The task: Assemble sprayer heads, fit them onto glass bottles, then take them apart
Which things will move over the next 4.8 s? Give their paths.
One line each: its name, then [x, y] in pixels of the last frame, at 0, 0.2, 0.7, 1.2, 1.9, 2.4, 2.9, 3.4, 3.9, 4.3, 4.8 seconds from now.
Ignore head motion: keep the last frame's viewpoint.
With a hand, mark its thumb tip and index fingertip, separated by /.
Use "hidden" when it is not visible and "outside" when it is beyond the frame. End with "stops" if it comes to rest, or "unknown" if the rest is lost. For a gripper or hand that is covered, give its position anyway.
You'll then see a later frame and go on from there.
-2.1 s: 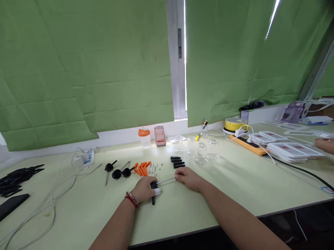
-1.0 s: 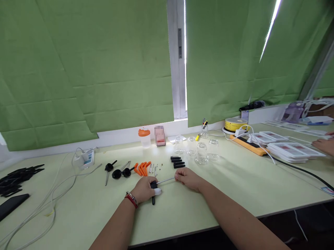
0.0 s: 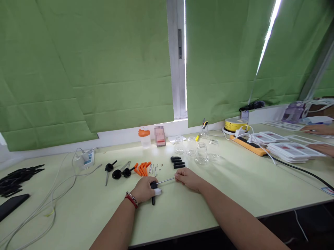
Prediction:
black sprayer head with metal tube: [156, 185] [156, 185] [156, 184] [155, 185] [156, 185] [155, 185] [155, 185] [155, 185] [155, 185] [155, 185] [113, 160]
left hand: [162, 192]/[157, 189] [162, 192]/[157, 189] [161, 192]/[157, 189] [161, 192]/[157, 189] [160, 192]/[157, 189] [161, 192]/[157, 189] [161, 191]/[157, 189] [161, 192]/[157, 189] [161, 192]/[157, 189] [161, 192]/[157, 189] [122, 159]/[115, 160]

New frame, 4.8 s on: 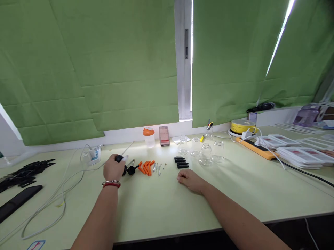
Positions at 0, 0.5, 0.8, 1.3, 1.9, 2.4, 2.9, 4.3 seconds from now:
black sprayer head with metal tube: [120, 158] [117, 171] stops
black sprayer head with metal tube: [115, 165] [115, 165] [115, 165] [115, 165] [130, 148] [186, 169] [161, 185] [155, 179]
left hand: [127, 157]/[121, 158] [117, 169]/[115, 169] [112, 174]/[112, 172] [113, 179]/[111, 177] [132, 166]/[133, 165] [176, 186]/[175, 189] [162, 181]/[163, 180] [159, 186]/[161, 180]
right hand: [178, 179]/[181, 182] [178, 179]/[181, 182] [178, 179]/[180, 182] [178, 179]/[181, 182] [177, 179]/[178, 182] [178, 173]/[171, 175] [165, 190]/[171, 186] [175, 167]/[173, 170]

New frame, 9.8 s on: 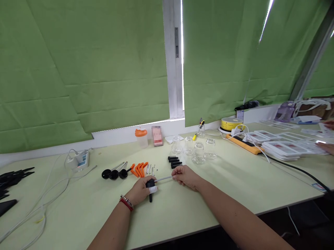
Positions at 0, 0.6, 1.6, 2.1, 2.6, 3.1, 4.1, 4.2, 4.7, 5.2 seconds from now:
right hand: [174, 178]/[173, 176] [172, 176]/[175, 179] [174, 178]/[174, 176] [174, 178]/[174, 177] [173, 176]/[175, 180] [172, 174]/[175, 181] [172, 172]/[175, 179] [172, 174]/[174, 177] [172, 174]/[175, 179] [173, 178]/[174, 177]

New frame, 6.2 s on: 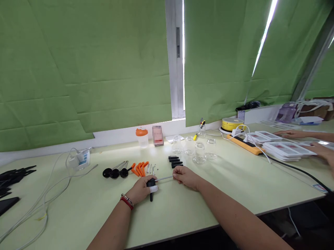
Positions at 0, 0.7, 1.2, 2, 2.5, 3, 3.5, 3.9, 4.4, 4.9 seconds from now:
black sprayer head with metal tube: [152, 183] [152, 182] [152, 182] [152, 182] [152, 181] [89, 172] [101, 176] stops
left hand: [159, 187]/[158, 184] [159, 188]/[158, 183] [158, 187]/[158, 184] [158, 187]/[158, 182] [157, 185]/[157, 179] [96, 170]/[92, 173] [102, 174]/[101, 170] [124, 166]/[123, 160] [137, 176]/[140, 172] [157, 185]/[160, 178]
right hand: [173, 175]/[175, 177] [173, 176]/[174, 177] [173, 171]/[175, 179] [173, 175]/[174, 177] [172, 174]/[174, 177] [171, 174]/[173, 178] [172, 174]/[173, 178] [172, 175]/[173, 178] [172, 177]/[172, 179] [182, 168]/[180, 165]

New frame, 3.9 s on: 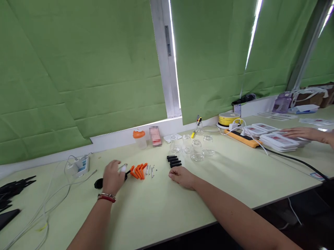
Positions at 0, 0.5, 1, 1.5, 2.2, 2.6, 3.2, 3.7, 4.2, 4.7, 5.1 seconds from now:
black plastic tube sleeve: [176, 165] [176, 165] [176, 165] [174, 167] [159, 188] [158, 187] [152, 181] [151, 182] [153, 182] [156, 181] [158, 181]
left hand: [122, 170]/[120, 164] [136, 178]/[138, 175] [156, 187]/[158, 179] [154, 186]/[156, 180] [157, 194]/[162, 185] [155, 194]/[159, 188] [150, 177]/[154, 180] [156, 183]/[157, 180] [159, 184]/[158, 182] [162, 183]/[163, 180] [163, 184]/[165, 178]
right hand: [169, 176]/[171, 179] [170, 177]/[171, 179] [180, 167]/[178, 164] [180, 170]/[176, 167] [179, 165]/[174, 165] [175, 167]/[171, 167] [169, 174]/[164, 176] [168, 175]/[164, 176] [173, 175]/[170, 175] stops

